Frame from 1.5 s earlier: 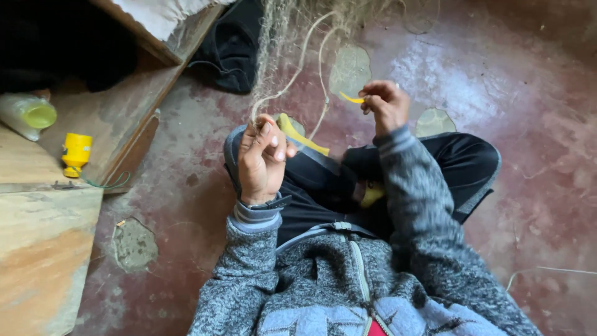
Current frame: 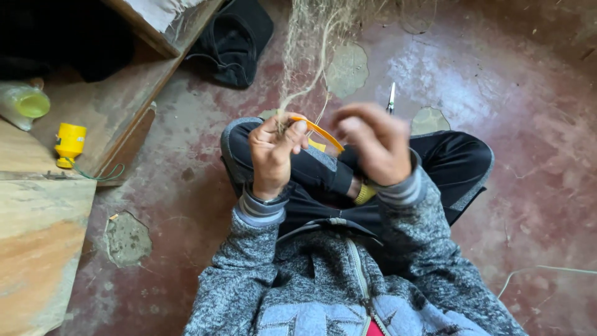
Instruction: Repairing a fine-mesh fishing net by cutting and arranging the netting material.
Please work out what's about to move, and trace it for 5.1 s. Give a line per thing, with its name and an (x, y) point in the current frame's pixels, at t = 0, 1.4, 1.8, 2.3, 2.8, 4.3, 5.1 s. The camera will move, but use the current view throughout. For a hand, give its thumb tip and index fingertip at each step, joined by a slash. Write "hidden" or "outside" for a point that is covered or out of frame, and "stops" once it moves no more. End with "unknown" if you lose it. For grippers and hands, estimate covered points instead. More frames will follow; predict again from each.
orange netting needle: (319, 132) (412, 95) (443, 95) (445, 102) (336, 123) (367, 107) (375, 115)
fine-mesh fishing net with white cord: (306, 51) (314, 53) (316, 56) (315, 59) (316, 57) (321, 62) (317, 65)
left hand: (301, 124)/(301, 117) (296, 126)/(304, 128) (292, 126)/(300, 128) (290, 125)/(298, 126) (301, 123)/(310, 119) (324, 141)/(304, 144) (315, 135)/(298, 141)
right hand: (346, 121)/(336, 113) (412, 100)/(411, 96) (444, 101)/(443, 97) (444, 110)/(445, 106) (338, 124)/(334, 123) (369, 115)/(367, 106) (379, 113)/(374, 108)

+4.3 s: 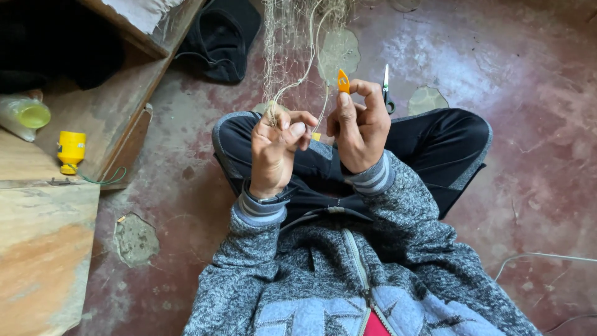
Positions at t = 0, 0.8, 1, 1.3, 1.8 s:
orange netting needle: (343, 89) (353, 96) (362, 89) (392, 78) (420, 81)
left hand: (304, 127)/(284, 132) (296, 123)/(281, 129) (296, 124)/(280, 130) (295, 129)/(280, 132) (289, 130)/(277, 135)
right hand: (346, 96)/(344, 88) (356, 93)/(351, 89) (363, 94)/(359, 90) (393, 85)/(389, 82) (424, 79)/(419, 78)

